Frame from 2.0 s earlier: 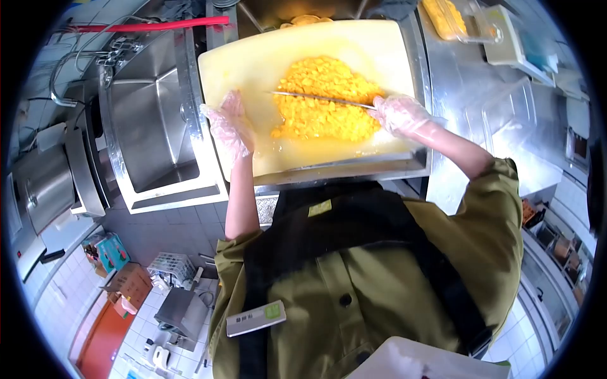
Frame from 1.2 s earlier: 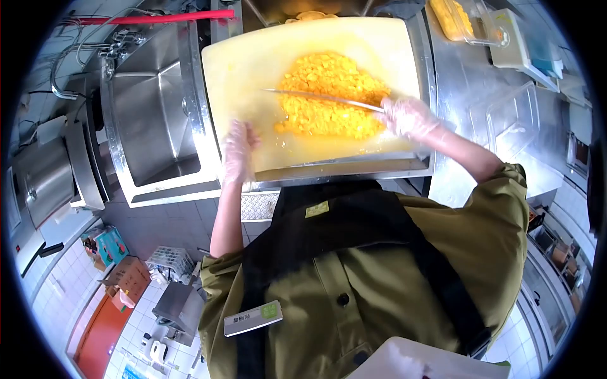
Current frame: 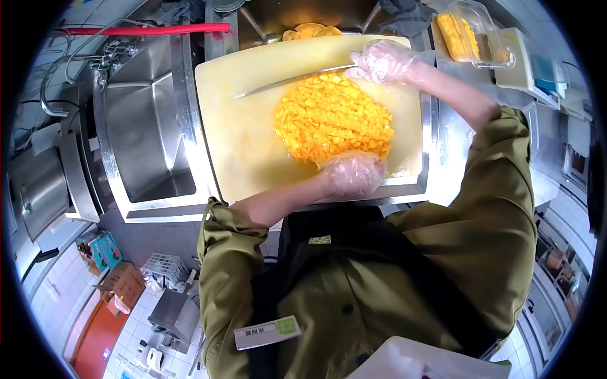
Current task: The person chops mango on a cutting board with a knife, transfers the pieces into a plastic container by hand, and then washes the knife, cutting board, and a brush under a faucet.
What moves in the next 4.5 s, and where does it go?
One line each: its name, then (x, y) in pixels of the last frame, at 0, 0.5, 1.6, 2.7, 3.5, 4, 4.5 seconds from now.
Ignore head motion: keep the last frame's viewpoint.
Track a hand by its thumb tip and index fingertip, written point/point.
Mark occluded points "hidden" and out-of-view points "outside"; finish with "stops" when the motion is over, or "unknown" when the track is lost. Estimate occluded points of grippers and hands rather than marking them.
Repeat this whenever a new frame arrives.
chef's knife with black handle: (313, 75) (332, 84) (379, 137) (353, 130) (389, 146) (346, 140) (346, 135)
pile of chopped mango: (333, 119) (332, 115) (330, 133) (328, 128) (330, 133) (321, 127) (321, 121)
left hand: (372, 173)/(367, 171) (360, 149)/(363, 142) (289, 98)/(300, 83) (291, 95)/(306, 86) (284, 91)/(306, 84) (285, 90)/(305, 86) (274, 98)/(294, 94)
right hand: (350, 76)/(365, 65) (367, 86)/(378, 77) (367, 171)/(372, 172) (344, 162)/(348, 165) (372, 176)/(375, 178) (339, 170)/(343, 173) (330, 168)/(336, 172)

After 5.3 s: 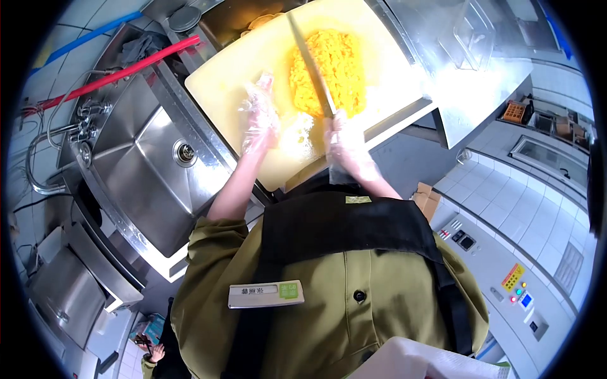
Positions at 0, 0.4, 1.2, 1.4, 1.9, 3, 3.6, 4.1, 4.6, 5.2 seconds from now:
chef's knife with black handle: (317, 76) (308, 77) (291, 82) (288, 85) (281, 91) (307, 78) stops
pile of chopped mango: (329, 74) (329, 74) (329, 74) (329, 74) (329, 74) (329, 74) (329, 74) (324, 78) (328, 79) (386, 4)
clear plastic container with mango: hidden hidden hidden hidden hidden outside (407, 14) (404, 19) stops
left hand: (248, 82)/(267, 71) (252, 88)/(271, 77) (277, 110)/(269, 87) (263, 103)/(262, 86) (193, 97)/(209, 79) (213, 124)/(228, 108) (320, 108)/(298, 102) (301, 46)/(289, 35) (319, 33)/(317, 35) outside
right hand: (334, 118)/(336, 124) (324, 119)/(330, 120) (312, 120)/(317, 122) (309, 125)/(315, 126) (301, 125)/(304, 126) outside (420, 48)/(425, 41) (342, 40)/(339, 22) (336, 40)/(331, 32) outside

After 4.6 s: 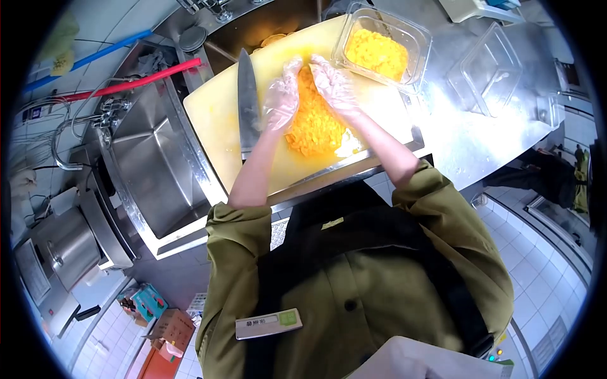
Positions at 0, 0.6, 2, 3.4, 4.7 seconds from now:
pile of chopped mango: (311, 112) (355, 37) (301, 95) (310, 115) (376, 51)
left hand: (293, 68)/(297, 68) (329, 3)/(351, 5) (285, 74)/(290, 69) (312, 116)/(308, 102) (264, 137)/(262, 125)
right hand: (315, 75)/(314, 65) (389, 22)/(370, 13) (323, 74)/(312, 70) (322, 119)/(326, 106) (313, 84)/(304, 82)

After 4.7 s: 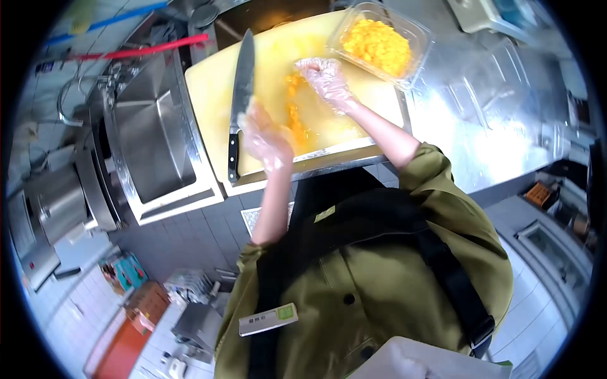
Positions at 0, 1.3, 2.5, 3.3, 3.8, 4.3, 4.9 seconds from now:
pile of chopped mango: (376, 45) (376, 45) (293, 118) (372, 46) stops
left hand: (250, 112)/(252, 101) (330, 10)/(347, 10) (254, 108)/(287, 98) outside/(346, 2) (213, 71)/(222, 63) (208, 84)/(220, 75) (225, 65)/(242, 59)
right hand: (306, 68)/(298, 65) (399, 27)/(394, 21) (297, 119)/(294, 110) (401, 42)/(404, 44) (291, 110)/(290, 108) (284, 121)/(287, 122) (351, 16)/(353, 12)

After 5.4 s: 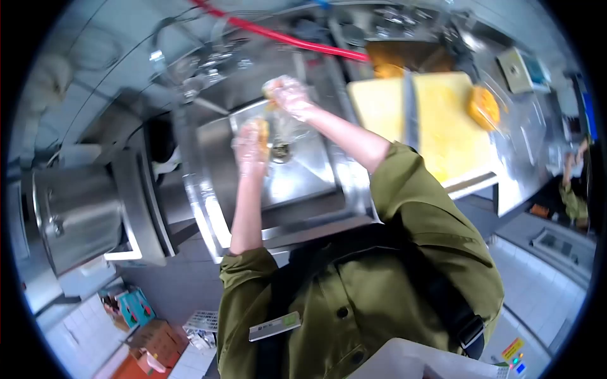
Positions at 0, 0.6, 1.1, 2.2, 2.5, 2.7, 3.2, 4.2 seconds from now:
left hand: (253, 125)/(254, 121) (219, 106)/(232, 99) (242, 138)/(248, 136) (216, 106)/(238, 98) (209, 105)/(227, 96) (204, 105)/(222, 93) (186, 100)/(206, 79) (225, 126)/(244, 119)
right hand: (267, 91)/(267, 91) (237, 90)/(241, 84) (240, 145)/(240, 145) (240, 116)/(234, 119) (232, 148)/(230, 148) (241, 152)/(239, 153) (264, 137)/(258, 143) (250, 125)/(252, 133)

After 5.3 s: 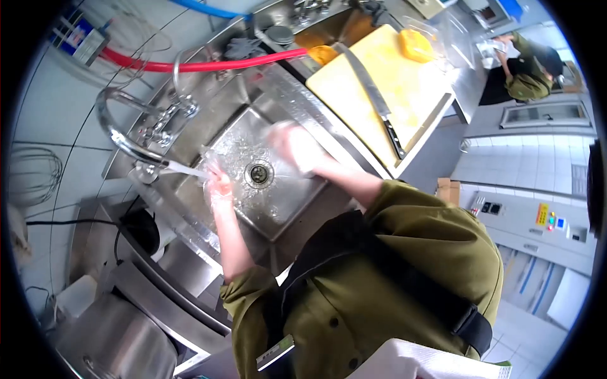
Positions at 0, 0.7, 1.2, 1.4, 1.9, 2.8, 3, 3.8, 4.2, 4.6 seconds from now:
chef's knife with black handle: (376, 97) (261, 172) (215, 162) (195, 192) (212, 159) (192, 164) (195, 171) outside hidden outside
left hand: (218, 171)/(220, 165) (269, 225)/(276, 223) (192, 204)/(192, 200) (172, 229)/(174, 224) (180, 181)/(191, 176) (177, 216)/(180, 206) (176, 217)/(180, 210) (201, 185)/(207, 179) (239, 161)/(241, 160) (271, 112)/(270, 113)
right hand: (280, 140)/(281, 136) (279, 182)/(288, 184) (208, 165)/(205, 167) (241, 139)/(237, 140) (209, 180)/(199, 176) (189, 184)/(191, 171) (197, 194)/(188, 184) unknown

